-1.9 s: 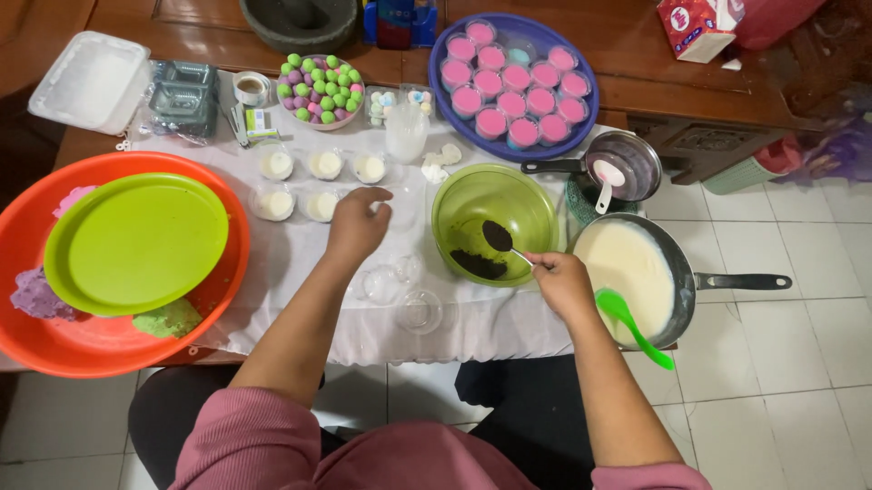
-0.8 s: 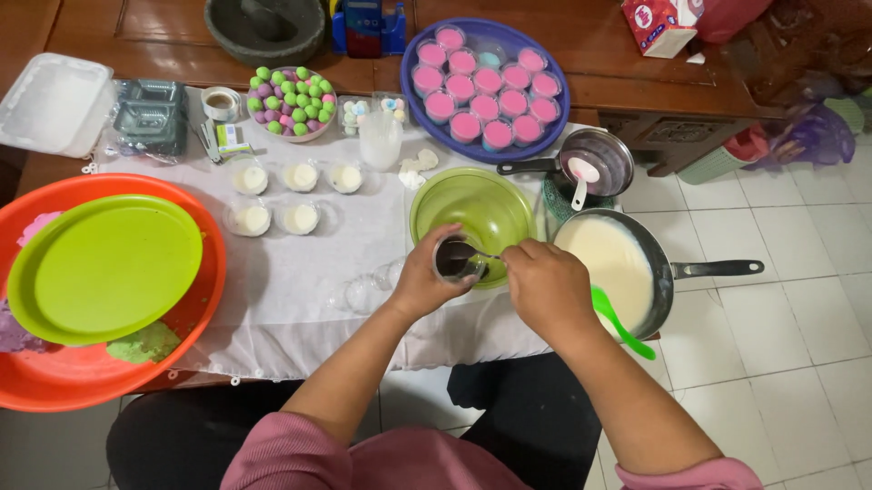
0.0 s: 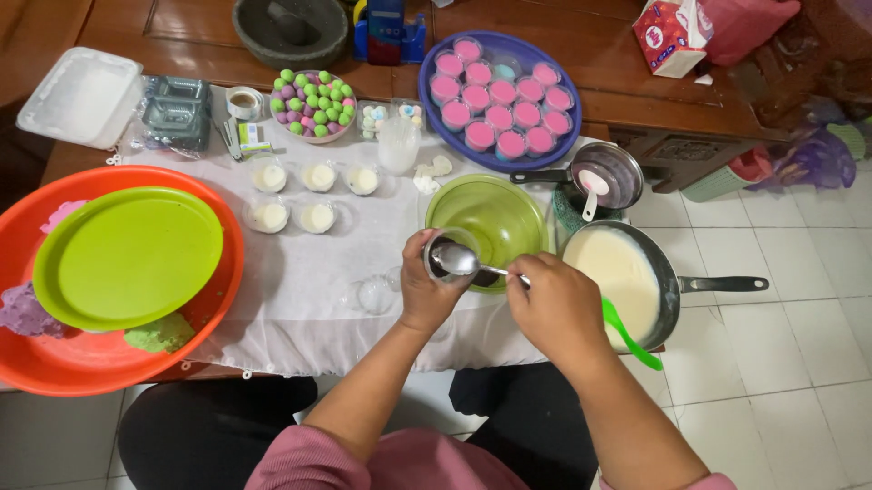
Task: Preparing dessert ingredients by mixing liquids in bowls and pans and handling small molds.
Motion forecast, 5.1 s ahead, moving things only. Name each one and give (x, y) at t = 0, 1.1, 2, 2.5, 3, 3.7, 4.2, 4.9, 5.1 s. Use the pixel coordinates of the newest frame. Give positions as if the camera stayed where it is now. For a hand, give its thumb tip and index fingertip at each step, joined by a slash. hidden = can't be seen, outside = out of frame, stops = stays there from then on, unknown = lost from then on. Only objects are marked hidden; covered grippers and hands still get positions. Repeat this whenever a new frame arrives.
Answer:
metal spoon: (480, 265) (478, 243) stops
green plastic ladle: (625, 333) (609, 309) (597, 291) (608, 285) (583, 296) (645, 293) (657, 283) (647, 283) (649, 282)
small clear plastic cup: (450, 257) (471, 288) (468, 301) (474, 302) (473, 303) (569, 274) (605, 275) (591, 270) (592, 270)
left hand: (479, 265)/(430, 232) (493, 326)/(469, 252) (489, 335)/(470, 268) (491, 336)/(476, 270) (488, 337)/(467, 270) (575, 305)/(572, 247) (621, 302)/(608, 251) (611, 295)/(584, 244) (609, 296)/(588, 244)
right hand: (512, 282)/(513, 278) (635, 339)/(633, 333) (624, 303)/(629, 303) (638, 297)/(640, 294) (609, 311)/(601, 312) (680, 324)/(666, 323) (700, 316)/(699, 307) (681, 321)/(679, 310) (680, 324)/(681, 313)

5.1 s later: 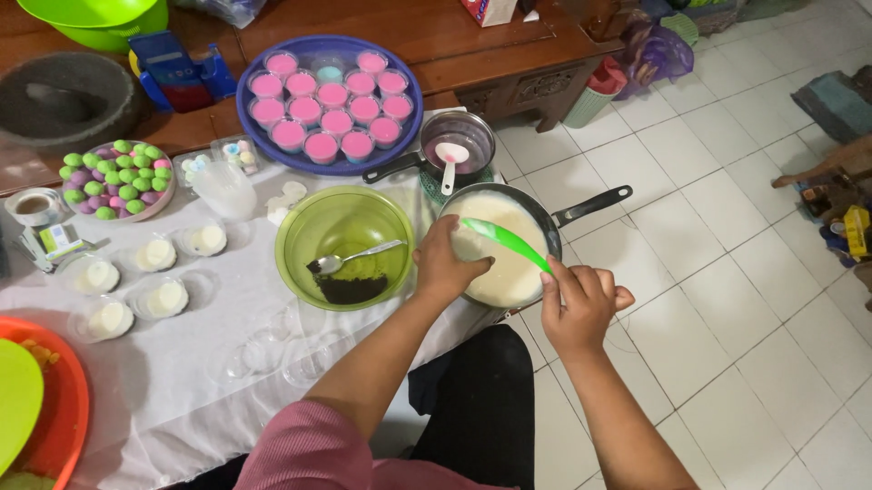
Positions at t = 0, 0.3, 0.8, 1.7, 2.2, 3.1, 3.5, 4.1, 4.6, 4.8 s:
green plastic ladle: (510, 240) (512, 241) (512, 241) (512, 244) (517, 244) (544, 266) (514, 285) (529, 293) stops
small clear plastic cup: (470, 242) (473, 242) (473, 242) (471, 245) (473, 246) (461, 264) (358, 287) (227, 268) (226, 267) (221, 278)
left hand: (491, 262)/(458, 219) (495, 264)/(462, 216) (499, 265)/(460, 212) (497, 269)/(460, 216) (497, 269)/(462, 216) (482, 291)/(451, 236) (384, 309)/(342, 260) (255, 278)/(201, 257) (256, 271)/(205, 247) (306, 257)/(283, 248)
right hand: (546, 270)/(544, 258) (544, 271)/(545, 260) (549, 274)/(548, 261) (549, 275)/(549, 265) (555, 281)/(555, 269) (564, 291)/(565, 285) (524, 307)/(529, 291) (452, 302)/(450, 282) (418, 278)/(416, 262) (376, 249)/(374, 243)

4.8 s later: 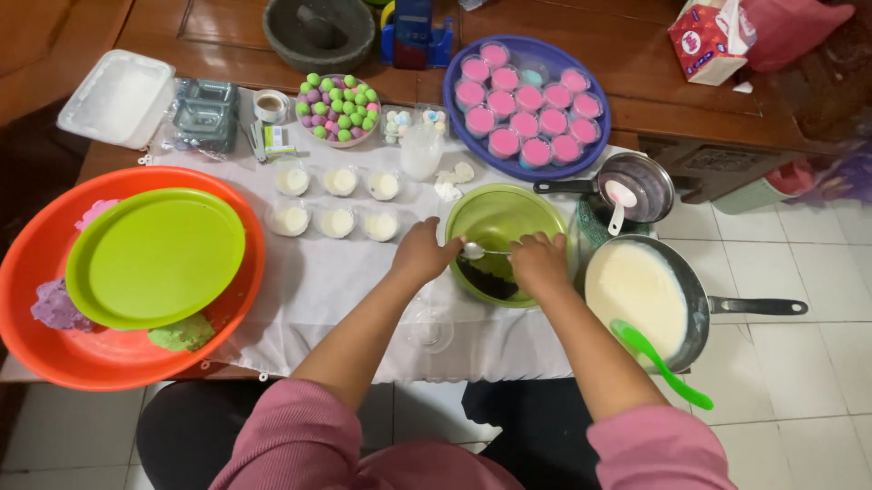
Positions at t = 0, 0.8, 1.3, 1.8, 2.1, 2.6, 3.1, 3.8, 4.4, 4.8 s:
metal spoon: (490, 252) (559, 223) (518, 268) (536, 268) (541, 269) (545, 267) (541, 260) (530, 273) (525, 272) (538, 262)
green plastic ladle: (658, 361) (658, 361) (658, 361) (658, 361) (658, 361) (658, 361) (658, 361) (658, 361) (658, 361) (636, 342)
small clear plastic cup: hidden hidden hidden hidden hidden (433, 274) (506, 256) (493, 268) (473, 267) (481, 276)
translucent green bowl with dark crumbs: (507, 244) (530, 229) (545, 232) (502, 244) stops
left hand: (458, 240)/(435, 223) (467, 249)/(461, 196) (482, 255)/(474, 202) (451, 250)/(437, 225) (441, 278)/(415, 248) (450, 271)/(426, 220) (518, 283)/(502, 223) (506, 297)/(487, 238) (488, 297)/(470, 238) (488, 308)/(479, 247)
right hand: (512, 257)/(511, 251) (582, 248)/(578, 233) (534, 285)/(524, 273) (559, 291)/(550, 281) (567, 291)/(559, 282) (570, 287)/(559, 277) (569, 279)/(552, 268) (548, 286)/(539, 278) (541, 275)/(533, 271) (640, 347)/(645, 337)

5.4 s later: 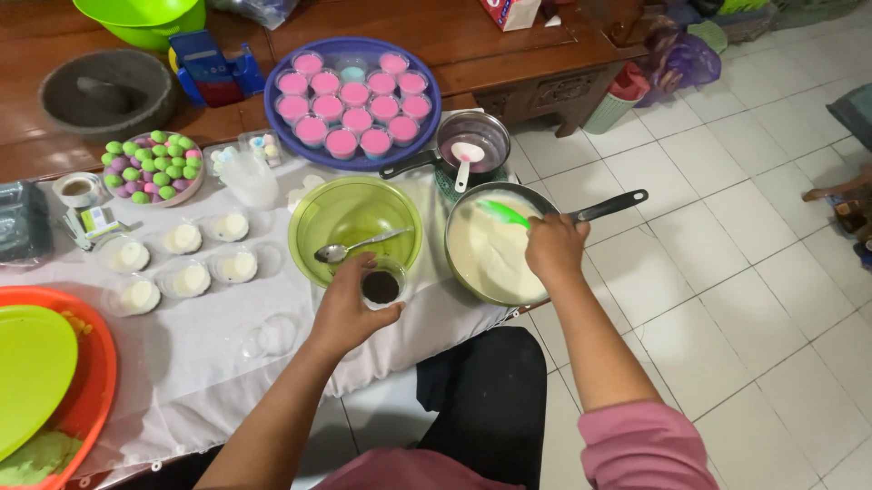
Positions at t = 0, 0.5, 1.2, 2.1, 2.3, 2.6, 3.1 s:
green plastic ladle: (510, 215) (501, 197) (483, 243) (534, 227) (532, 218) (516, 220) (526, 224)
small clear plastic cup: (381, 284) (388, 285) (392, 284) (456, 239) (476, 238) stops
left hand: (400, 311)/(372, 256) (404, 314)/(379, 257) (406, 313)/(386, 256) (470, 265)/(444, 216) (493, 260)/(469, 212) stops
right hand: (531, 232)/(531, 225) (527, 204)/(524, 214) (511, 256)/(511, 251) (569, 248)/(566, 248) (570, 241)/(566, 233) (552, 251)/(552, 240) (556, 259)/(556, 247)

